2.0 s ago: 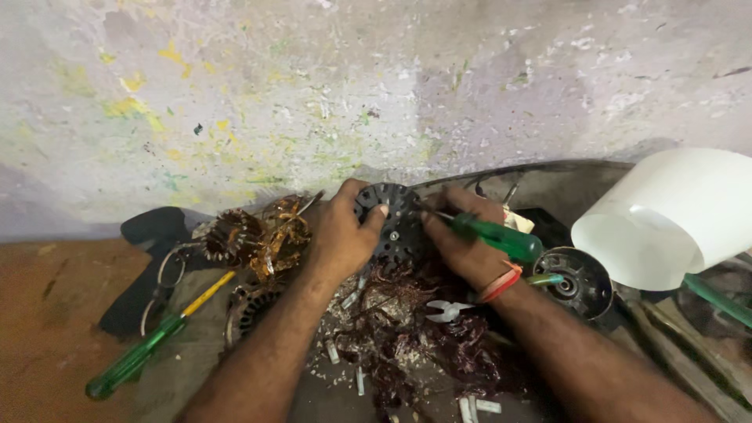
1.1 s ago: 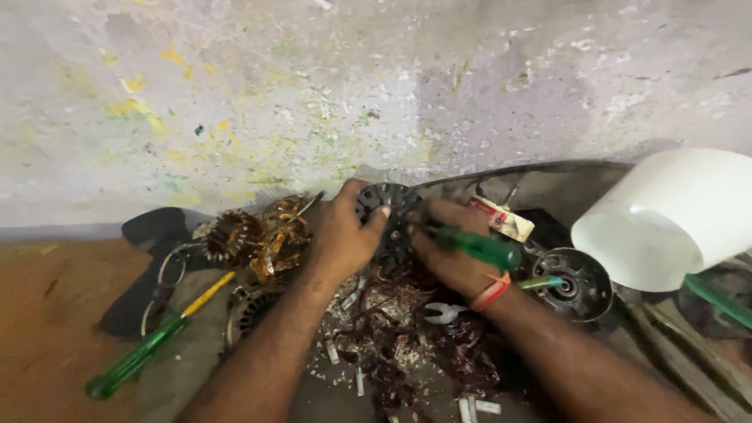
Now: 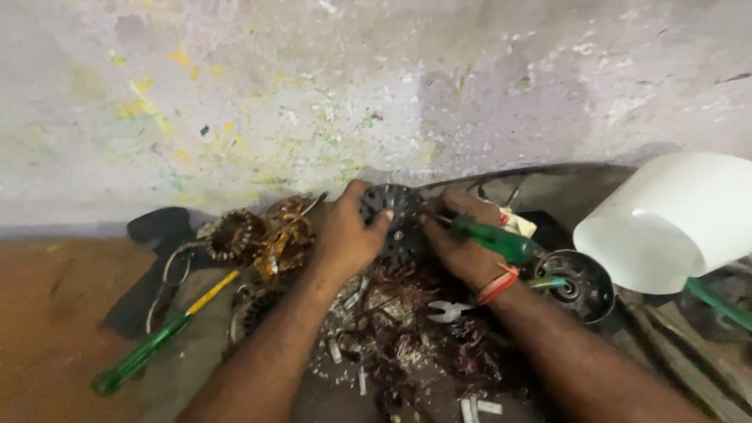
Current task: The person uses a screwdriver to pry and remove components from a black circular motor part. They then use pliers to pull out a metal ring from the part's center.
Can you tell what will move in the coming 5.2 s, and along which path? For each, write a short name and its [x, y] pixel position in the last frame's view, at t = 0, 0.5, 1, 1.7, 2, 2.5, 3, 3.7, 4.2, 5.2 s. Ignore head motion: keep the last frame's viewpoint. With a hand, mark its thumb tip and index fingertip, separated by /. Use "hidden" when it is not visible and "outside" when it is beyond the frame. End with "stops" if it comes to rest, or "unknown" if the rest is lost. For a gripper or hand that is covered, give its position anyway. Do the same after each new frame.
green-handled screwdriver with bare steel shaft: [477, 233] [468, 248] [473, 239] [518, 220] [502, 235] [496, 235] [483, 231] [480, 229] [470, 237] [468, 243]
left hand: [388, 216]/[374, 195] [390, 215]/[369, 187] [391, 216]/[371, 188] [389, 213]/[370, 206] [390, 213]/[377, 214] [388, 208]/[378, 204] [387, 208]/[382, 183] stops
right hand: [425, 220]/[430, 209] [418, 232]/[420, 224] [417, 225]/[419, 216] [445, 220]/[447, 210] [435, 230]/[439, 216] [433, 217]/[440, 207] [430, 213]/[439, 205] [423, 217]/[432, 208] [420, 229]/[431, 224] [417, 238]/[426, 230]

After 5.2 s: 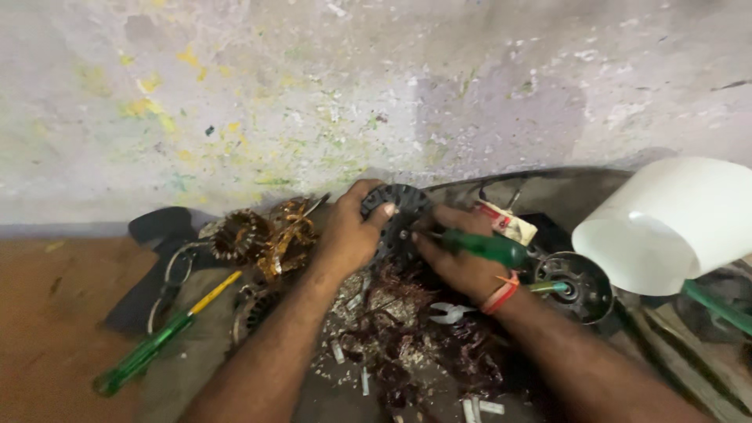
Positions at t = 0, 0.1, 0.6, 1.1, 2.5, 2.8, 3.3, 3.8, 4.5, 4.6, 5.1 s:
green-handled screwdriver with bare steel shaft: [469, 243] [478, 234] [468, 232] [464, 235] [473, 236] [467, 242] [486, 233] [545, 223] [491, 238] stops
left hand: [391, 206]/[380, 182] [390, 207]/[379, 182] [385, 210]/[377, 188] [387, 208]/[378, 185] [390, 206]/[381, 184] [388, 207]/[380, 185] [388, 208]/[378, 182] [402, 233]/[387, 195] [412, 225]/[376, 202] [404, 202]/[379, 203] [406, 219]/[377, 208]
right hand: [418, 238]/[427, 230] [426, 221]/[434, 215] [415, 230]/[423, 222] [415, 233]/[421, 225] [422, 224]/[430, 219] [412, 231]/[422, 228] [425, 214]/[432, 206] [480, 197]/[474, 195] [442, 213]/[440, 203] stops

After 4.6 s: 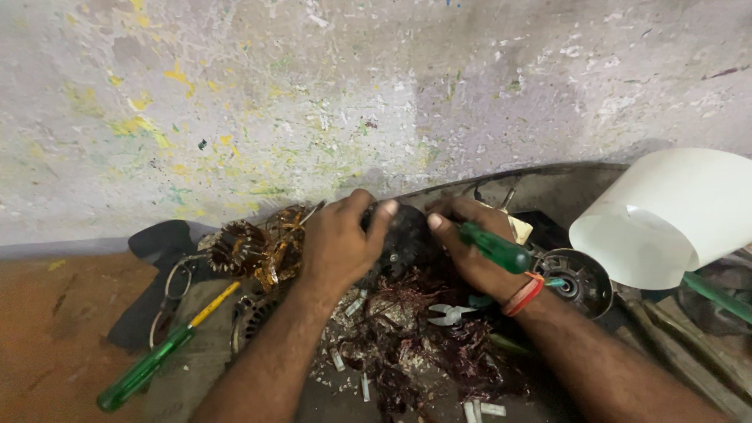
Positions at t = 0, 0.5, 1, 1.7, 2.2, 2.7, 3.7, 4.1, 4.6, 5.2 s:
black slotted circular motor stator: [392, 240] [391, 241] [376, 222] [388, 231] stops
green-handled screwdriver with bare steel shaft: [482, 240] [485, 239] [510, 234] [466, 245] [455, 247] [461, 247] [475, 237] [480, 261] [487, 242] [478, 249]
left hand: [396, 208]/[372, 210] [399, 224]/[371, 214] [343, 193]/[341, 205] [367, 206]/[366, 201] [366, 203]/[363, 198] [369, 205]/[365, 202] [375, 205]/[370, 198] [380, 206]/[372, 188] [382, 209]/[372, 191] [376, 215]/[370, 199]
right hand: [432, 220]/[431, 210] [436, 221]/[433, 213] [438, 236]/[441, 237] [416, 242]/[420, 232] [410, 248]/[411, 236] [410, 244]/[416, 234] [423, 246]/[418, 230] [419, 256]/[424, 246] [421, 244]/[422, 228] [415, 252]/[420, 243]

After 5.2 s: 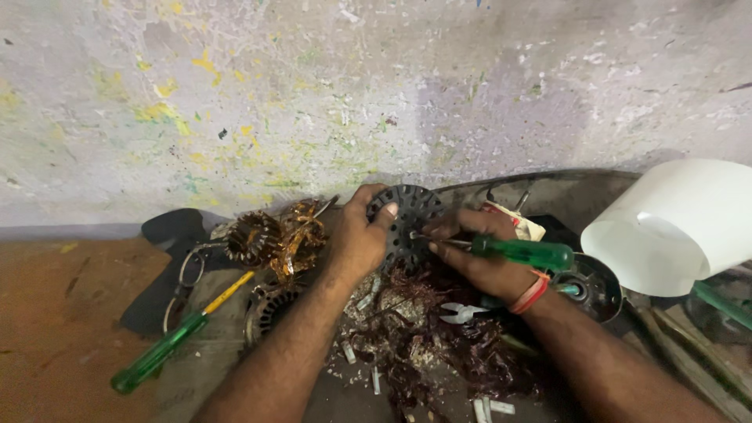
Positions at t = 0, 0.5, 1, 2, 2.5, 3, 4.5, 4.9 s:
green-handled screwdriver with bare steel shaft: [497, 248] [497, 223] [469, 200] [548, 211] [509, 251] [502, 254] [469, 263] [466, 273]
left hand: [393, 210]/[387, 193] [393, 209]/[381, 191] [391, 209]/[381, 191] [418, 247]/[389, 187] [391, 208]/[365, 190] [379, 202]/[376, 205] [390, 204]/[386, 206] [391, 203]/[387, 205]
right hand: [433, 249]/[439, 240] [426, 231]/[433, 225] [417, 238]/[429, 237] [484, 220]/[478, 212] [456, 236]/[461, 220] [450, 232]/[460, 220] [431, 241]/[433, 235] [434, 248]/[434, 238]

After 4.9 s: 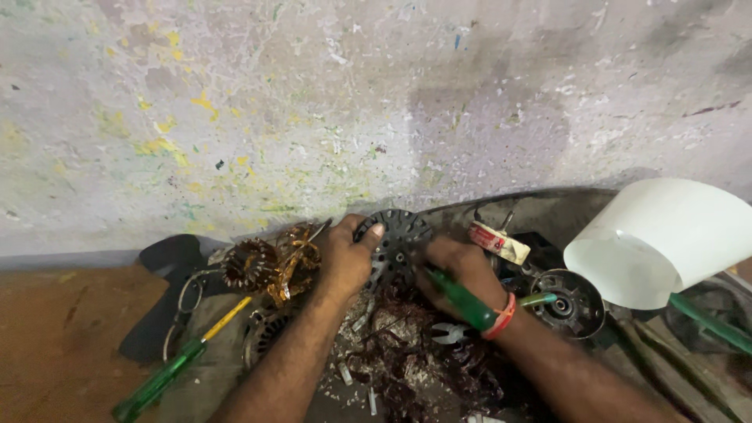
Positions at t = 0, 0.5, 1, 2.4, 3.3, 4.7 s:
right hand: [423, 268]/[422, 259] [419, 266]/[421, 258] [417, 258]/[416, 251] [419, 255]/[419, 249] [420, 252]/[417, 244] [418, 259]/[412, 247]

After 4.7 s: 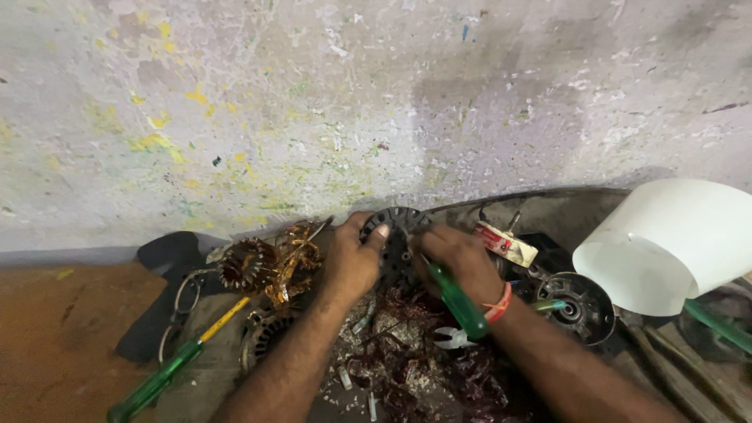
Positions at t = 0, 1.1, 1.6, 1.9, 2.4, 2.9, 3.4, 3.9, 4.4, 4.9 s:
right hand: [421, 258]/[416, 247] [422, 259]/[421, 255] [422, 260]/[418, 250] [419, 256]/[419, 249] [421, 260]/[421, 255] [415, 265]/[416, 260] [417, 265]/[417, 258] [420, 266]/[423, 256] [417, 266]/[424, 263] [417, 271]/[416, 265]

